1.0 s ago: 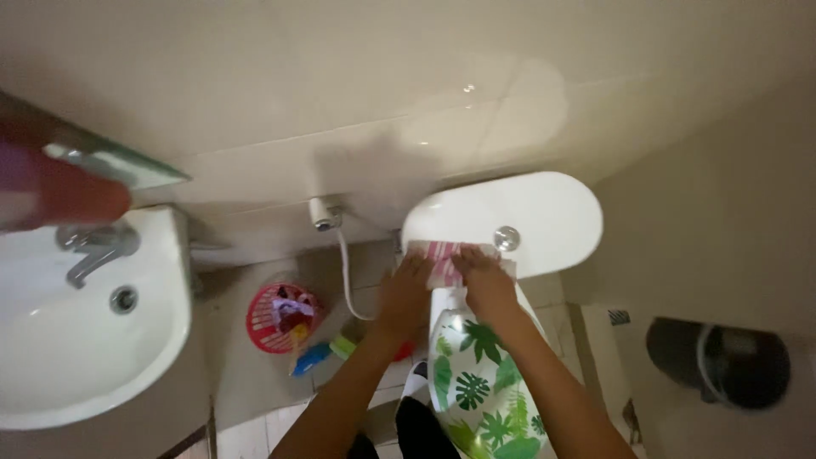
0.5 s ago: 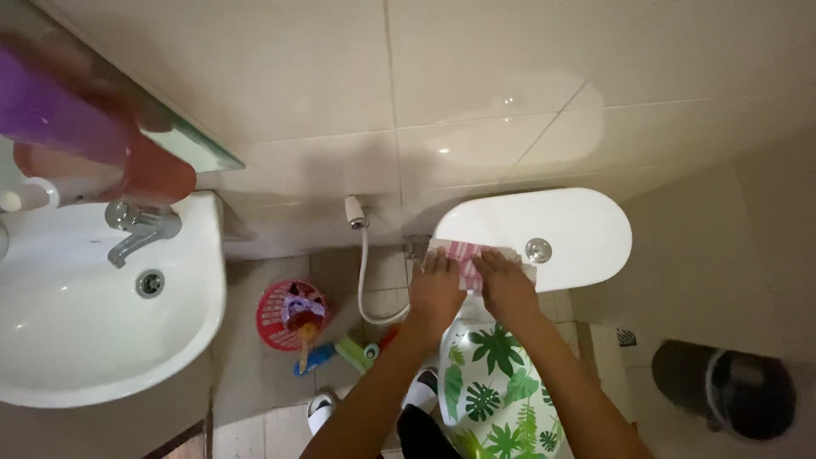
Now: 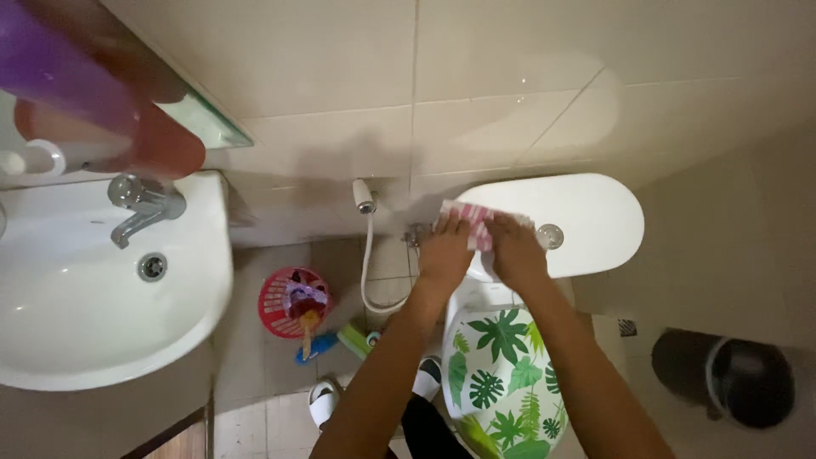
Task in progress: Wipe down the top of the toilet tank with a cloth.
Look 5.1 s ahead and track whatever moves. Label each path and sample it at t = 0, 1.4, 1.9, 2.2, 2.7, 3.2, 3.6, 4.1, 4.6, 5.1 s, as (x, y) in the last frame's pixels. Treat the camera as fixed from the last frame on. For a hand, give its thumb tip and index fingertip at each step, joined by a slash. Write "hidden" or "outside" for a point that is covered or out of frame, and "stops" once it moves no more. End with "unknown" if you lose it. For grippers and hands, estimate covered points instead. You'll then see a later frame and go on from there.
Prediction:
pink and white checked cloth: (478, 226) (484, 260) (486, 220) (490, 204) (484, 245) (546, 273) (613, 235) (572, 208) (504, 246) (465, 333)
left hand: (471, 251)/(464, 221) (467, 287)/(469, 256) (470, 235)/(472, 215) (473, 223)/(472, 200) (466, 269)/(470, 239) (520, 296)/(535, 259) (537, 279)/(545, 239) (512, 273)/(522, 235) (488, 261)/(494, 230) (445, 332)/(458, 309)
right hand: (502, 246)/(487, 222) (507, 283)/(494, 255) (511, 241)/(494, 212) (504, 221)/(493, 194) (498, 269)/(491, 235) (562, 300)/(562, 269) (613, 262)/(627, 236) (587, 229)/(585, 211) (507, 265)/(499, 242) (484, 351)/(470, 319)

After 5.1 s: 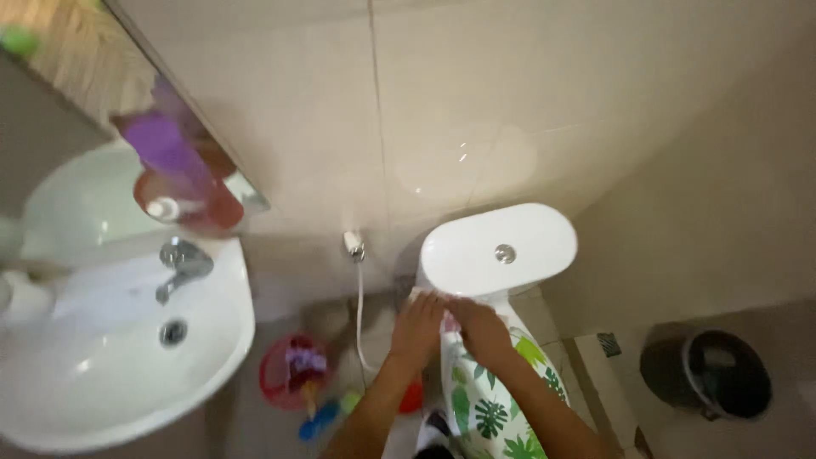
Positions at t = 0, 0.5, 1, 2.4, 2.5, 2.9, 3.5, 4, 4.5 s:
pink and white checked cloth: (449, 315) (370, 394) (324, 430) (341, 403) (337, 400) (345, 402) (360, 418) (355, 435) (353, 447)
left hand: (434, 321)/(440, 299) (345, 412)/(363, 375) (303, 446)/(312, 414) (345, 414)/(329, 395) (332, 416)/(326, 394) (352, 416)/(335, 397) (356, 431)/(352, 414) (355, 443)/(348, 433) (349, 446)/(340, 433)
right hand: (465, 323)/(450, 299) (399, 424)/(381, 384) (359, 450)/(331, 412) (361, 410)/(336, 396) (356, 405)/(333, 393) (365, 405)/(343, 393) (379, 425)/(358, 413) (367, 441)/(350, 430) (356, 451)/(343, 439)

